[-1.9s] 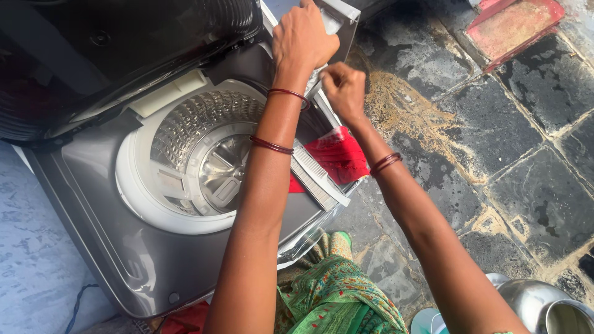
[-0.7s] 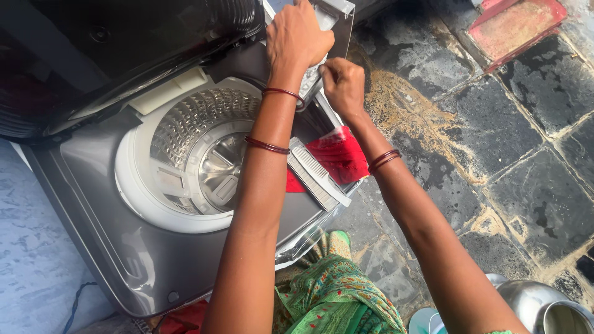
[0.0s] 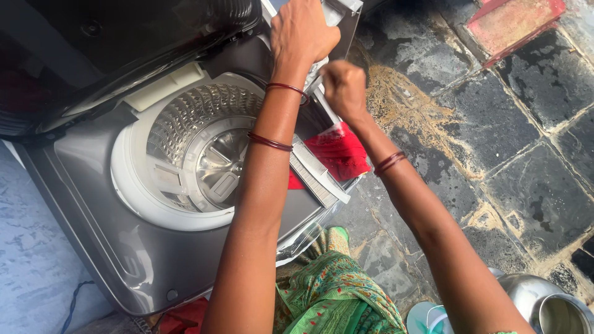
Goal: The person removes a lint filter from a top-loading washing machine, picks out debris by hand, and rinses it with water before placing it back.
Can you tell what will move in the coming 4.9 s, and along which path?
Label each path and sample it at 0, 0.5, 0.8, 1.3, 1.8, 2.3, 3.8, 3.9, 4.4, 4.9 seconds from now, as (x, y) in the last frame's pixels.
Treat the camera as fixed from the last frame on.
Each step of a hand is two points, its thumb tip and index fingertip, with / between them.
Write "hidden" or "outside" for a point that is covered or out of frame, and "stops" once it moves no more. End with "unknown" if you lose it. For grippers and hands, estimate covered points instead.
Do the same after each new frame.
grey plastic washer drawer (filter tray): (334, 33) (333, 35) (332, 34) (331, 33) (342, 28) (341, 28) (350, 23) (350, 18) (328, 56) (287, 121)
left hand: (319, 28)/(311, 18) (319, 32)/(310, 18) (319, 29)/(311, 14) (318, 28)/(307, 13) (330, 25)/(320, 9) (328, 25)/(317, 5) (362, 42)/(356, 23) (353, 39)/(350, 16) (325, 78)/(308, 55) (274, 110)/(252, 115)
right hand: (324, 71)/(324, 70) (329, 66)/(330, 67) (323, 70)/(321, 70) (318, 76)/(317, 75) (316, 79)/(317, 78) (321, 72)/(321, 73) (402, 32)/(374, 31) (405, 29)/(368, 32) (394, 78)/(385, 74) (336, 132)/(330, 139)

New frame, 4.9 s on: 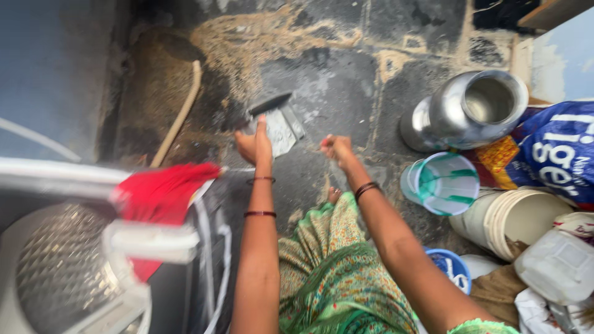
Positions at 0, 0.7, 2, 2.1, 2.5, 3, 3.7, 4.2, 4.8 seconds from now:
grey plastic washer drawer (filter tray): (277, 125) (283, 174) (299, 170) (299, 171) (300, 175) (295, 168) (294, 105) (260, 80) (274, 71)
small thin cleaning pick: hidden hidden hidden hidden hidden (330, 165) (327, 99) (316, 80) (328, 95)
left hand: (263, 115)/(242, 122) (268, 172)/(254, 180) (281, 177)/(275, 180) (281, 177)/(277, 181) (283, 181)/(278, 185) (273, 171)/(272, 173) (269, 111)/(268, 112) (227, 85)/(231, 81) (241, 75)/(243, 76)
right hand: (327, 134)/(322, 141) (348, 173)/(341, 173) (362, 148)/(366, 138) (367, 160)/(365, 155) (362, 168)/(361, 165) (338, 161)/(338, 156) (330, 97)/(329, 92) (319, 82)/(317, 76) (330, 94)/(328, 92)

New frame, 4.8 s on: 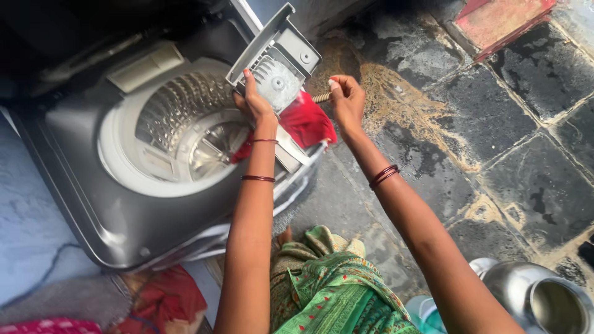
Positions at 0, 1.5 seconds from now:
grey plastic washer drawer (filter tray): (277, 63) (320, 53)
left hand: (245, 68)/(247, 69) (294, 54)/(282, 65)

